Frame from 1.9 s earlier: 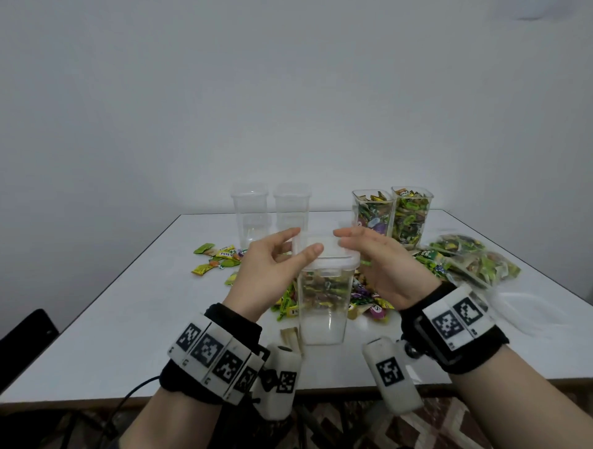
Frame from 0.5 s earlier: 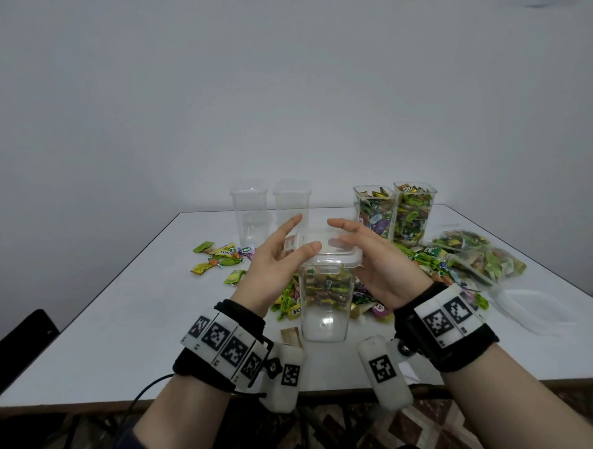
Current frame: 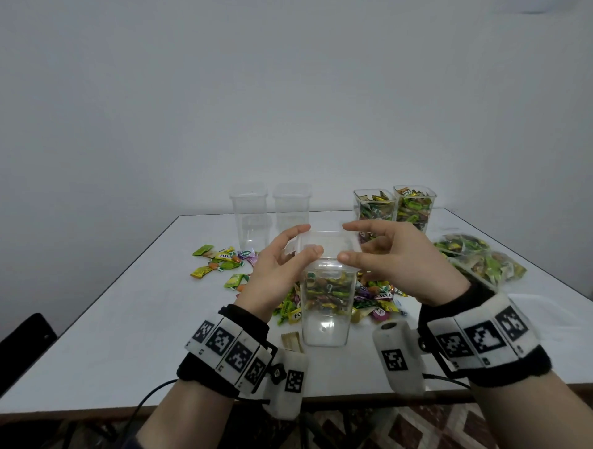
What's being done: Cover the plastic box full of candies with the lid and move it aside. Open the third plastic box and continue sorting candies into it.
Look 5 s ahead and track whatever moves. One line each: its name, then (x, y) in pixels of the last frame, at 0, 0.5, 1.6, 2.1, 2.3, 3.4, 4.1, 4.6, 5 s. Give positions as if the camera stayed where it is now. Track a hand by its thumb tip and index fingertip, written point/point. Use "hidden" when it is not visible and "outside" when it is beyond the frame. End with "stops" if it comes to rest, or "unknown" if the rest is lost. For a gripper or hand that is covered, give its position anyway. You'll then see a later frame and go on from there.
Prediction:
clear plastic box: (327, 300) (327, 299) (379, 304) (400, 297) (406, 296) (406, 295) (343, 290) (320, 273) (321, 271)
clear plastic lid: (327, 247) (328, 247) (397, 233) (519, 237) (542, 271) (543, 305) (547, 306) stops
left hand: (319, 245)/(313, 222) (318, 245)/(312, 222) (384, 310)/(368, 268) (410, 300)/(389, 261) (417, 301)/(397, 262) (419, 300)/(397, 261) (347, 295)/(327, 247) (322, 272)/(304, 237) (302, 323)/(288, 269)
right hand: (336, 253)/(337, 226) (341, 258)/(322, 234) (393, 236)/(384, 221) (542, 239)/(549, 222) (563, 268)/(552, 257) (556, 306)/(549, 291) (423, 299)/(415, 284) (374, 313)/(364, 284) (357, 315)/(360, 271)

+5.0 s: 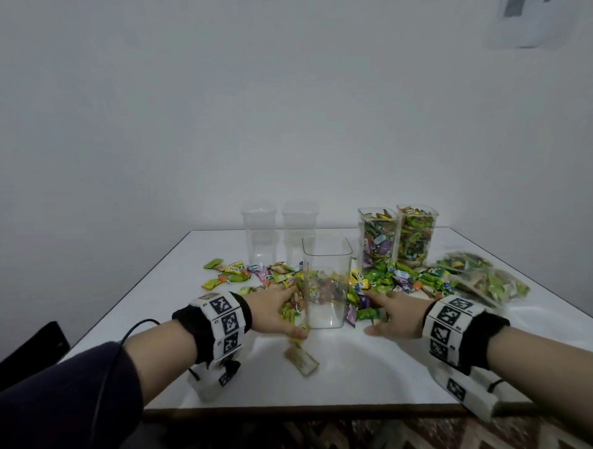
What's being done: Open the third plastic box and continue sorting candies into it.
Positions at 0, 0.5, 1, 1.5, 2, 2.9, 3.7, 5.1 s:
handful of purple and tan candies: hidden hidden (282, 299) (276, 279) (266, 248) (322, 316) (322, 316) hidden
handful of candies with a light blue wrapper: hidden hidden (374, 294) (369, 281) (380, 266) (368, 228) (338, 220) hidden
left hand: (308, 334)/(295, 283) (289, 340)/(292, 281) (290, 309)/(289, 299) (284, 278)/(274, 283) (265, 251)/(262, 255) (329, 242)/(326, 234) (340, 274)/(308, 231) (292, 359)/(277, 293)
right hand: (361, 328)/(364, 286) (356, 312)/(355, 272) (383, 292)/(367, 290) (371, 283)/(365, 276) (385, 264)/(382, 262) (370, 222)/(367, 217) (337, 221)/(323, 218) (384, 346)/(368, 301)

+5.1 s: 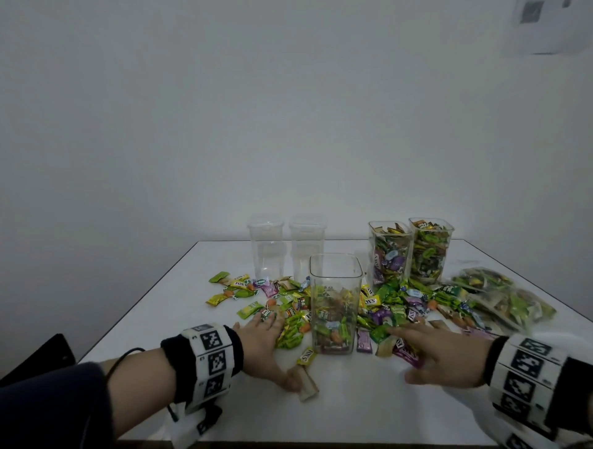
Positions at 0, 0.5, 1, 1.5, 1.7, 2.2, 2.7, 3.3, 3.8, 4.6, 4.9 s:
handful of beige and pink candies: hidden (277, 346) (284, 335) (271, 296) (262, 270) (316, 214) hidden hidden hidden hidden hidden
handful of green and gold candies: hidden (383, 333) (387, 318) (393, 294) (400, 282) (402, 247) (402, 246) (341, 236) (337, 245) hidden hidden
left hand: (298, 385)/(283, 311) (275, 358)/(293, 308) (285, 340)/(290, 324) (271, 302)/(273, 285) (263, 278)/(264, 261) (319, 219)/(317, 198) (345, 256)/(340, 238) (343, 290)/(312, 248) (340, 291)/(309, 249) (284, 366)/(283, 318) (289, 382)/(295, 327)
right hand: (398, 374)/(380, 322) (389, 351)/(359, 312) (395, 322)/(378, 321) (394, 298)/(378, 290) (406, 284)/(391, 274) (398, 252)/(387, 235) (399, 254)/(389, 234) (336, 240)/(323, 227) (328, 254)/(321, 235) (378, 293)/(370, 286) (389, 382)/(376, 324)

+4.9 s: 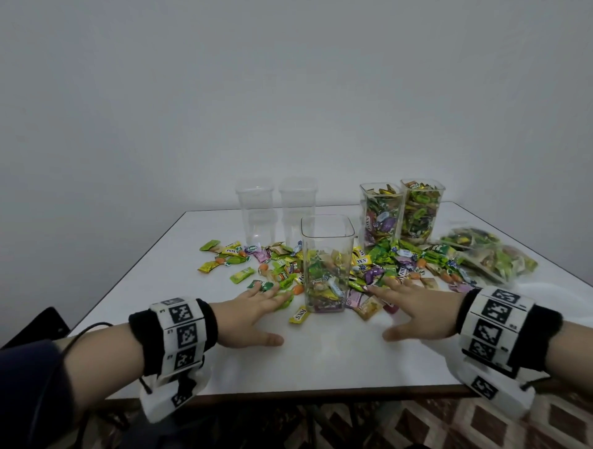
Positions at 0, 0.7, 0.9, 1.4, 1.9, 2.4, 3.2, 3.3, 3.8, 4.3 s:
handful of lime green candies: hidden (286, 283) (285, 284) (276, 263) (254, 224) (331, 212) hidden hidden hidden hidden
handful of candies with a yellow wrapper: hidden (362, 272) (364, 271) (370, 247) (376, 235) (379, 197) (327, 207) (321, 221) hidden hidden
left hand: (284, 339)/(289, 289) (293, 300)/(298, 267) (292, 304)/(292, 282) (286, 277)/(283, 258) (274, 230)/(263, 216) (340, 209)/(331, 200) (339, 254)/(305, 208) (340, 255)/(306, 208) (334, 262)/(295, 223) (275, 338)/(280, 289)
right hand: (380, 335)/(368, 283) (357, 289)/(344, 258) (366, 289)/(355, 267) (371, 249)/(365, 240) (380, 238)/(371, 230) (389, 202)/(379, 185) (341, 199)/(318, 198) (331, 207)/(312, 215) (360, 207)/(344, 199) (401, 328)/(377, 292)

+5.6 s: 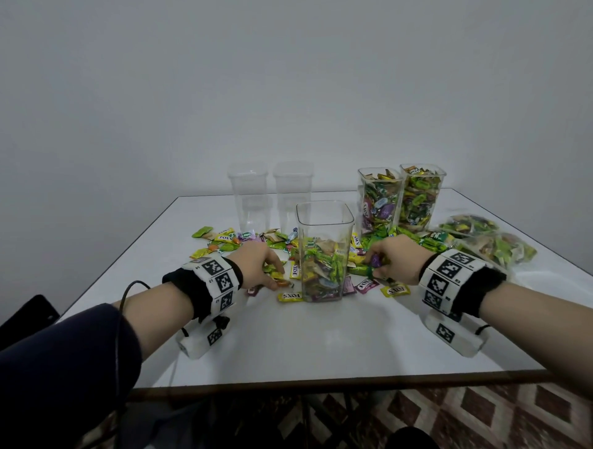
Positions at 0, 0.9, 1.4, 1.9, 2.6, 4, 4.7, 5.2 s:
handful of green and orange candies: (274, 272) (251, 215) (310, 188) (324, 198) hidden hidden hidden hidden
handful of purple and teal candies: (374, 263) (395, 226) (393, 218) (386, 228) (370, 176) (323, 247) stops
left hand: (281, 286)/(284, 271) (262, 221)/(261, 212) (312, 193)/(325, 182) (341, 203)/(340, 197) (332, 236)/(296, 196) (274, 317)/(275, 270) (287, 304)/(284, 249) (289, 298)/(295, 275)
right hand: (372, 271)/(365, 261) (390, 232)/(386, 220) (383, 223)/(381, 208) (378, 232)/(374, 217) (360, 177)/(363, 158) (392, 301)/(381, 266) (357, 285)/(359, 234) (365, 279)/(361, 263)

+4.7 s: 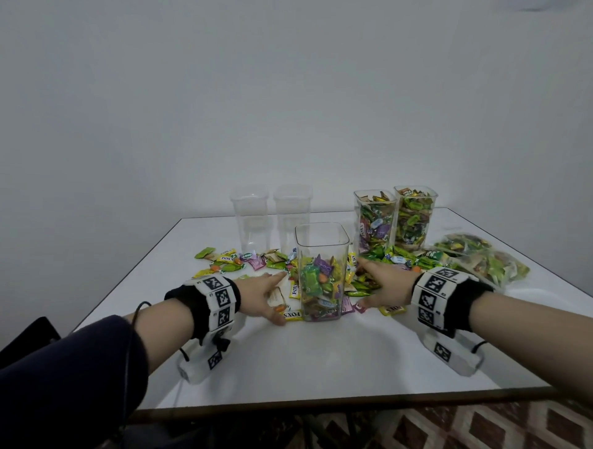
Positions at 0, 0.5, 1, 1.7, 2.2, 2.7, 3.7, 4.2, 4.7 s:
handful of yellow and pink candies: hidden (282, 293) (268, 275) (259, 213) (318, 212) hidden hidden hidden hidden
handful of blue and yellow candies: hidden (369, 282) (377, 262) (369, 232) (363, 212) (359, 198) (323, 278) stops
left hand: (287, 323)/(284, 269) (289, 317)/(295, 294) (273, 280)/(269, 271) (267, 213)/(261, 203) (328, 216)/(324, 218) (330, 243)/(301, 210) (325, 264)/(296, 220) (272, 314)/(268, 269) (235, 291)/(220, 261)
right hand: (355, 303)/(357, 254) (363, 297)/(359, 282) (377, 263)/(369, 265) (372, 230)/(367, 227) (366, 209)/(362, 204) (365, 193)/(361, 188) (332, 218)/(326, 221) (388, 313)/(372, 291) (379, 311)/(363, 268)

